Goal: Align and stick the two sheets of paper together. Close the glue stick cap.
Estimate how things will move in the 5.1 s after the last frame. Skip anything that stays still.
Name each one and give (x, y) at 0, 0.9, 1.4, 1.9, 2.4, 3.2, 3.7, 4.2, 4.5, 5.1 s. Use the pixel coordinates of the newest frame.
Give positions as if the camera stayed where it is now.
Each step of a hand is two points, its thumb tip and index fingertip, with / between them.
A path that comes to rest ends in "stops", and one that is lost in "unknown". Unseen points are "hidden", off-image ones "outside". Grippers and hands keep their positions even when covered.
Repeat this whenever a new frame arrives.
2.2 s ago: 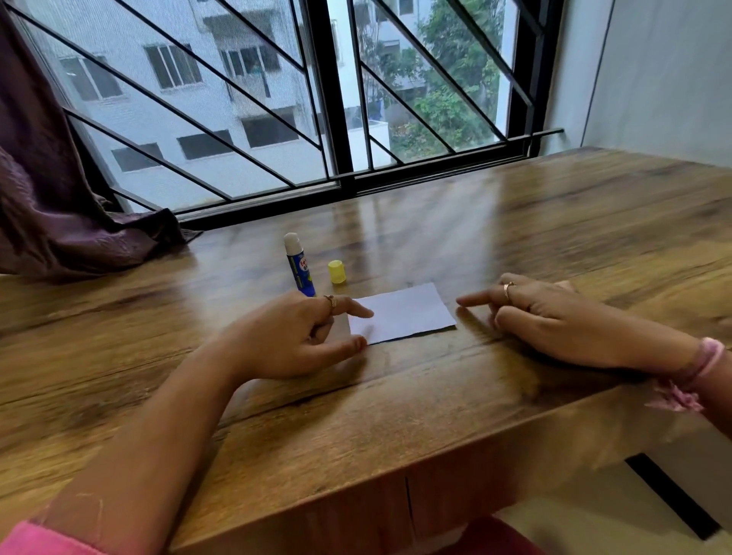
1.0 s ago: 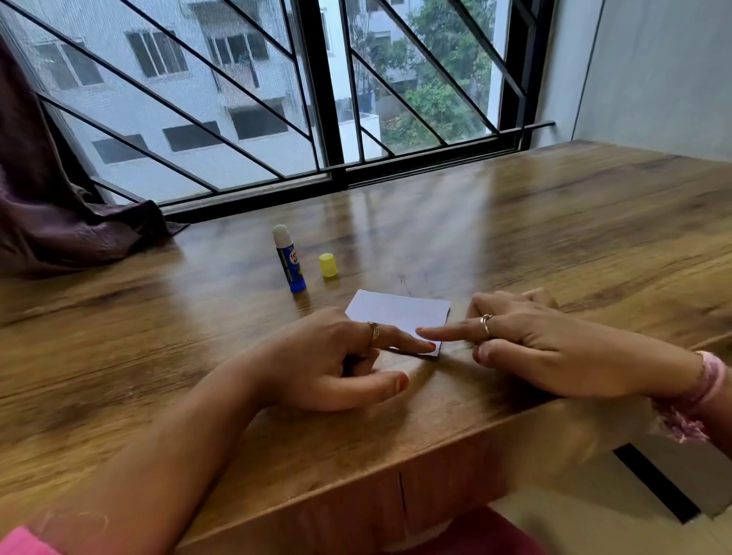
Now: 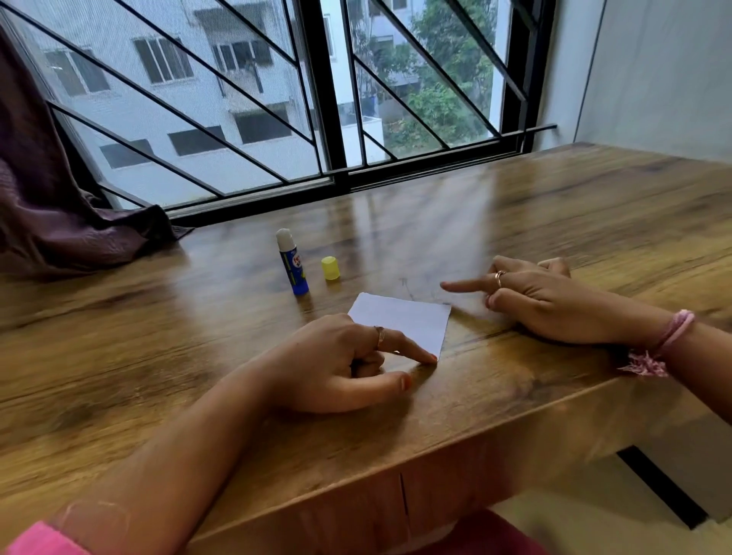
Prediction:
white glued paper sheets: (397, 324) (376, 340) (374, 331) (373, 330) (375, 330) (372, 324) (375, 320) (374, 317) (389, 301) (397, 294)
left hand: (406, 370)/(436, 355) (340, 320)/(333, 313) (393, 376)/(419, 344) (396, 380)/(422, 358) (394, 376)/(422, 358) (348, 322)/(354, 298) (367, 330)/(359, 305) (355, 297)/(347, 297) (322, 299)/(282, 321) (309, 275)/(275, 252)
right hand: (484, 287)/(436, 288) (472, 365)/(417, 368) (463, 332)/(405, 333) (453, 332)/(431, 352) (420, 276)/(385, 297) (416, 272)/(392, 259) (404, 326)/(379, 301) (392, 359)/(364, 319) (413, 339)/(390, 302) (435, 306)/(400, 280)

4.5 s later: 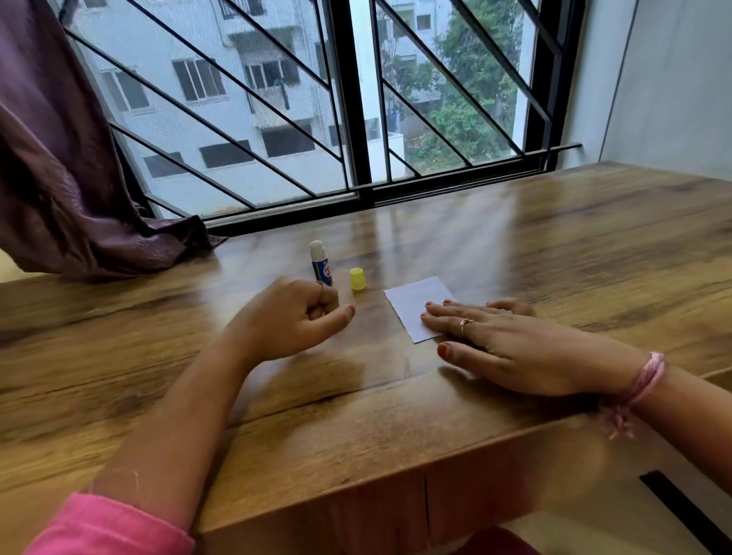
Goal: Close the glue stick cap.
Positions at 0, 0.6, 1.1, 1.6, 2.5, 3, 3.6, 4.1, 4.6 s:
white glued paper sheets: (423, 308) (429, 303) (432, 284) stops
blue glue stick: (321, 269) (321, 269) (326, 273) (356, 278) (369, 276) (372, 277) (375, 281) stops
left hand: (352, 307)/(314, 326) (339, 284)/(306, 262) (338, 276)/(326, 268) (359, 282)/(372, 266) (365, 279)/(383, 266) (367, 281)/(387, 265) stops
right hand: (438, 347)/(415, 313) (460, 318)/(425, 292) (420, 353)/(395, 341) (369, 305)/(351, 314) (358, 322)/(364, 316) (359, 332)/(363, 321) (360, 336)/(365, 321) (361, 341)/(371, 325) (366, 337)/(372, 325)

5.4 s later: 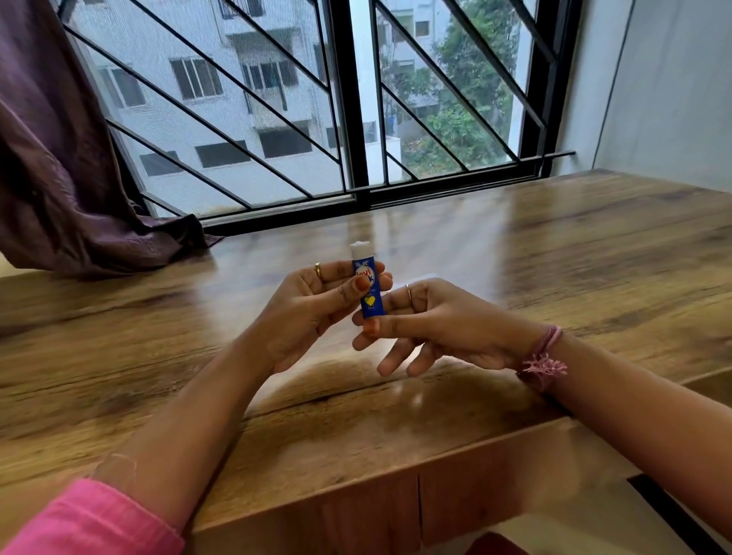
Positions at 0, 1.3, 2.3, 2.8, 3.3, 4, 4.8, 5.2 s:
blue glue stick: (367, 281) (368, 279) (332, 272) (330, 266) (348, 277) (342, 270) (345, 274) (343, 282)
yellow glue stick cap: hidden hidden (354, 278) (354, 281) (351, 233) (337, 230) (338, 238) (341, 252)
left hand: (365, 281)/(387, 267) (364, 284)/(379, 268) (333, 266)/(341, 254) (329, 263)/(329, 255) (349, 277)/(352, 266) (337, 264)/(345, 255) (347, 281)/(346, 259) (349, 290)/(340, 267)
right hand: (368, 326)/(355, 324) (361, 320)/(363, 318) (385, 261)/(390, 264) (348, 277)/(338, 269) (363, 232)/(348, 218) (333, 307)/(332, 215) (344, 306)/(331, 224) (415, 273)/(395, 226)

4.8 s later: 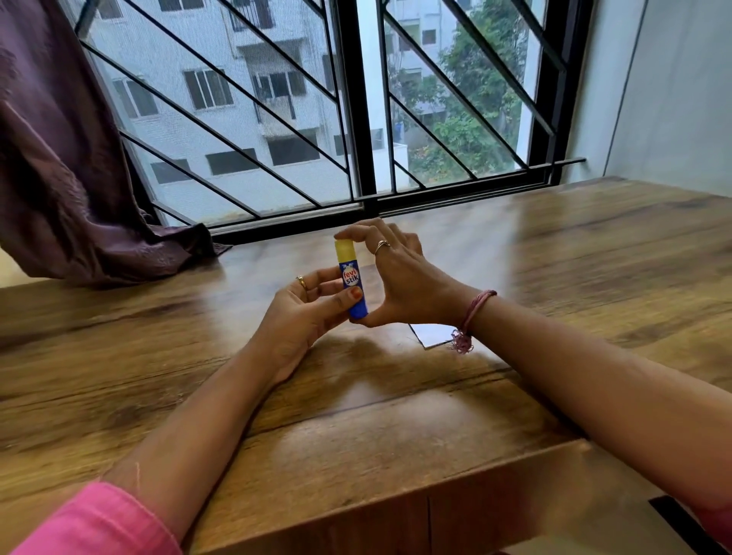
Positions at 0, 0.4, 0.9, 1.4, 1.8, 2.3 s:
white glued paper sheets: (432, 332) (432, 332) (437, 316) (414, 313) stops
yellow glue stick cap: (345, 249) (348, 264) (347, 263) (346, 259) stops
left hand: (354, 294)/(354, 271) (357, 302)/(348, 279) (358, 307)/(351, 286) (356, 309)/(351, 288) (358, 307)/(350, 288) (349, 316)/(319, 282)
right hand: (351, 318)/(339, 236) (423, 285)/(404, 238) (446, 317)/(431, 313) (431, 323)/(410, 314) (433, 325)/(406, 311) (466, 306)/(443, 271)

